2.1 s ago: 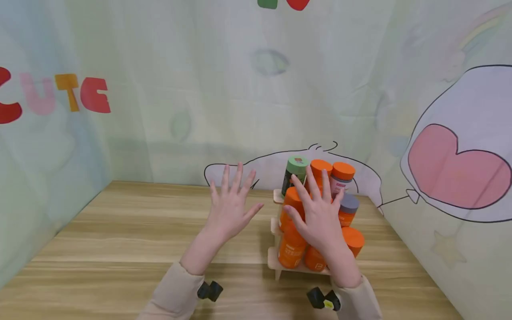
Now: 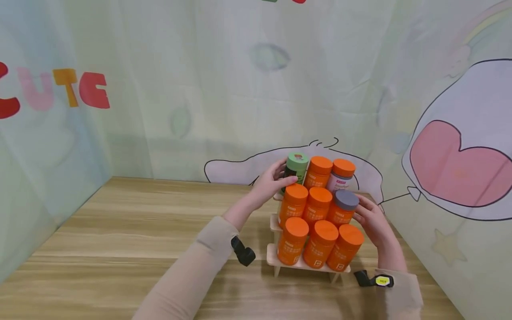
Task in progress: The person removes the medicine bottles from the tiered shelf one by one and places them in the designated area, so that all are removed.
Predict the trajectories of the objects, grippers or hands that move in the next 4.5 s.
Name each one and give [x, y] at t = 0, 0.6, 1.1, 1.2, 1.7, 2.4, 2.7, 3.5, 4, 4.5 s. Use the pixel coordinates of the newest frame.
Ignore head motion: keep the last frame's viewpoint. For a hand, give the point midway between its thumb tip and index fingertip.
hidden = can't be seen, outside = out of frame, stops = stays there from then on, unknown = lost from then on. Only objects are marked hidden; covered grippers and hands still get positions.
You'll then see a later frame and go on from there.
green bottle with dark label: [295, 171] [293, 170] [271, 167] [267, 172] [255, 188] [257, 215] [257, 219] [259, 225] stops
left hand: [283, 167] [283, 166] [261, 162] [257, 165] [248, 181] [250, 209] [249, 213] [251, 217] [260, 194] [296, 162]

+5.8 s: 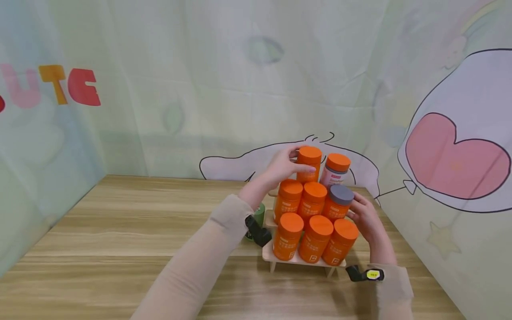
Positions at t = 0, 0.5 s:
small orange bottle: [308, 164] [284, 158]
left hand: [301, 156] [274, 146]

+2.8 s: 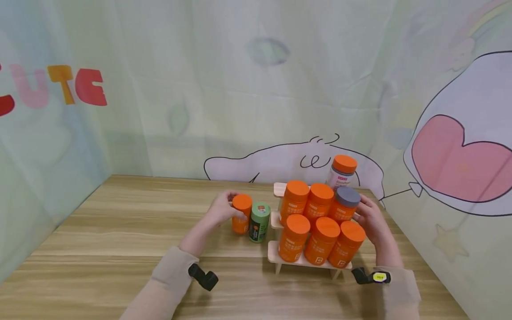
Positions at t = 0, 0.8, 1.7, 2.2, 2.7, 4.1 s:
left hand: [234, 204] [234, 212] [274, 165] [315, 144] [337, 149] [332, 156]

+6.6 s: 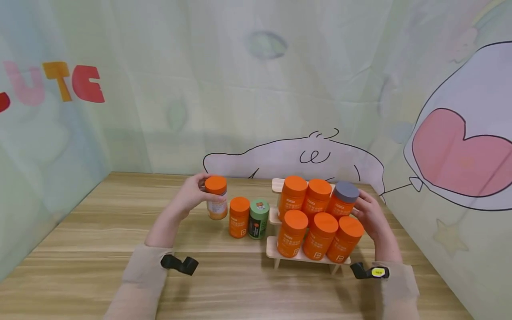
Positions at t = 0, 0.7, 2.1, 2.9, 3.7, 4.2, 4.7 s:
white-label bottle with orange cap: [216, 197] [218, 212] stops
tall orange bottle: [292, 196] [292, 196] [292, 196] [292, 196] [290, 195] [277, 186] [233, 170]
left hand: [211, 186] [214, 202] [227, 182] [279, 176] [287, 188] [271, 174] [225, 159]

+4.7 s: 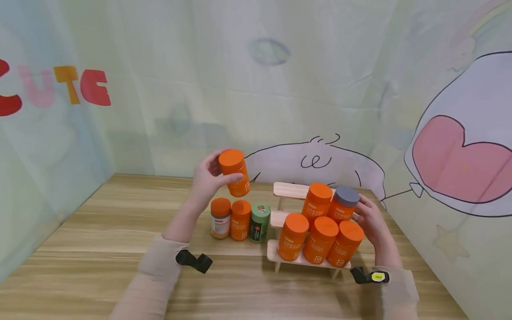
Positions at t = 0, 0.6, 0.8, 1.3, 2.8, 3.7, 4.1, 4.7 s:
tall orange bottle: [235, 172] [200, 178] [198, 185] [196, 202] [201, 217] stops
left hand: [228, 162] [193, 165] [191, 172] [191, 191] [199, 204] [216, 164] [256, 172] [299, 185]

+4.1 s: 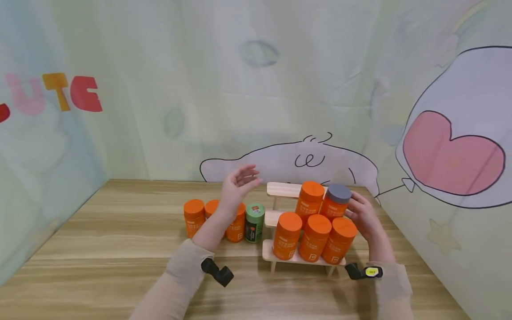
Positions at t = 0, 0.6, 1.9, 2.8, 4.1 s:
tall orange bottle: [309, 200] [309, 200] [302, 199] [250, 179] [163, 184]
left hand: [249, 172] [292, 184] [298, 193] [245, 170] [158, 173]

